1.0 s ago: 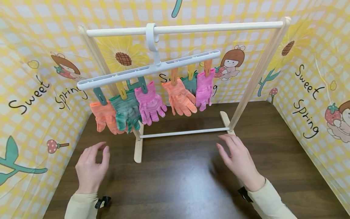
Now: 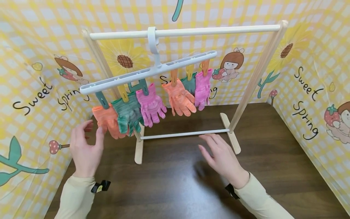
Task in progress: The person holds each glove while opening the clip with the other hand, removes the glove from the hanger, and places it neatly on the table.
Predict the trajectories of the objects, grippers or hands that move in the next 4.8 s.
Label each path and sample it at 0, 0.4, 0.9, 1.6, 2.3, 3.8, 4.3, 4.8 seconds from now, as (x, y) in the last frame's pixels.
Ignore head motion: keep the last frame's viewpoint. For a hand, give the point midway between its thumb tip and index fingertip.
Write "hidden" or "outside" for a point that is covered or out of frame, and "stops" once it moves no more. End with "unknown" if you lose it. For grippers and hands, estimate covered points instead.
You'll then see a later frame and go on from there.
orange knit glove: (108, 121) (109, 122) (112, 125) (114, 130) (117, 131) (112, 138) (115, 141) (119, 144)
left hand: (93, 124) (96, 115) (100, 119) (103, 123) (106, 125) (97, 127) (99, 129) (104, 132)
right hand: (193, 140) (188, 141) (180, 137) (152, 127) (124, 121) (100, 109) stops

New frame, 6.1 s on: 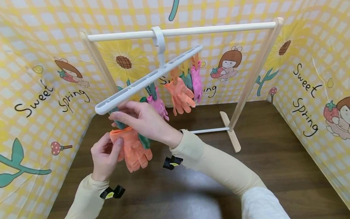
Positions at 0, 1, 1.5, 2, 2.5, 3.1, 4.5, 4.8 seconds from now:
orange knit glove: (131, 148) (128, 148) (125, 152) (122, 155) (117, 153) (114, 150) (98, 142) (96, 140)
left hand: (117, 139) (114, 140) (110, 144) (107, 147) (105, 144) (103, 141) (89, 135) (87, 133)
right hand: (109, 115) (123, 114) (157, 116) (179, 124) (191, 132) (202, 137) (208, 139) (210, 139)

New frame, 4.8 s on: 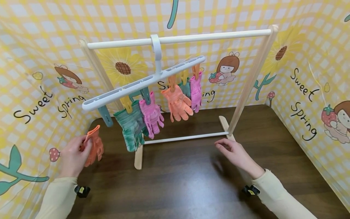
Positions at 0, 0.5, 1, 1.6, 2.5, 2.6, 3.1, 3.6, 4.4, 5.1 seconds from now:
orange knit glove: (95, 146) (104, 145) (117, 148) (107, 158) (108, 161) (108, 161) (108, 161) (108, 160) (101, 163) (101, 163)
left hand: (86, 139) (98, 141) (111, 148) (119, 158) (119, 161) (119, 161) (117, 160) (116, 159) (123, 154) (122, 144)
right hand: (209, 144) (210, 145) (210, 146) (210, 148) (210, 150) (210, 150) (208, 150) (209, 150) (206, 147) (199, 145)

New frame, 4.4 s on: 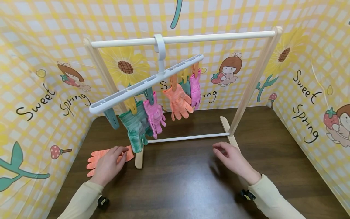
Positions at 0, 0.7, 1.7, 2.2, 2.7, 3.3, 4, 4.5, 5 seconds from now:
green knit glove: (136, 125) (136, 125) (136, 126) (138, 126) (140, 127) (138, 127) (139, 130) (141, 133) (142, 134)
left hand: (123, 153) (123, 143) (129, 126) (132, 124) (133, 125) (133, 124) (130, 126) stops
right hand: (207, 148) (200, 145) (185, 141) (177, 137) (160, 129) (139, 114) (132, 107) (130, 106) (128, 103)

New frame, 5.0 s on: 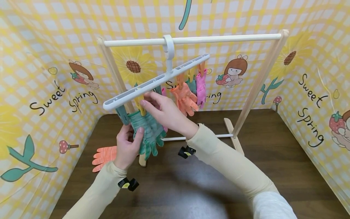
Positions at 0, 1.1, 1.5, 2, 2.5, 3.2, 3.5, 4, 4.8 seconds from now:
green knit glove: (148, 132) (149, 131) (151, 131) (151, 132) (151, 134) (151, 134) (151, 136) (150, 138) (148, 142)
left hand: (136, 125) (138, 125) (139, 125) (139, 127) (140, 130) (140, 130) (140, 131) (139, 133) (139, 138)
right hand: (136, 101) (136, 97) (137, 97) (137, 97) (136, 96) (138, 98) (141, 100) (158, 104) (186, 118)

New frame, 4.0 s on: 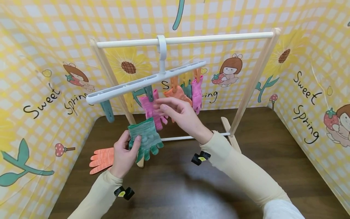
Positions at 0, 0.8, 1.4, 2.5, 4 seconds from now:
green knit glove: (146, 139) (145, 143) (147, 142) (159, 134) (167, 153)
left hand: (135, 134) (135, 139) (138, 139) (151, 138) (167, 159)
right hand: (154, 104) (183, 118) (191, 124) (208, 130) (213, 137)

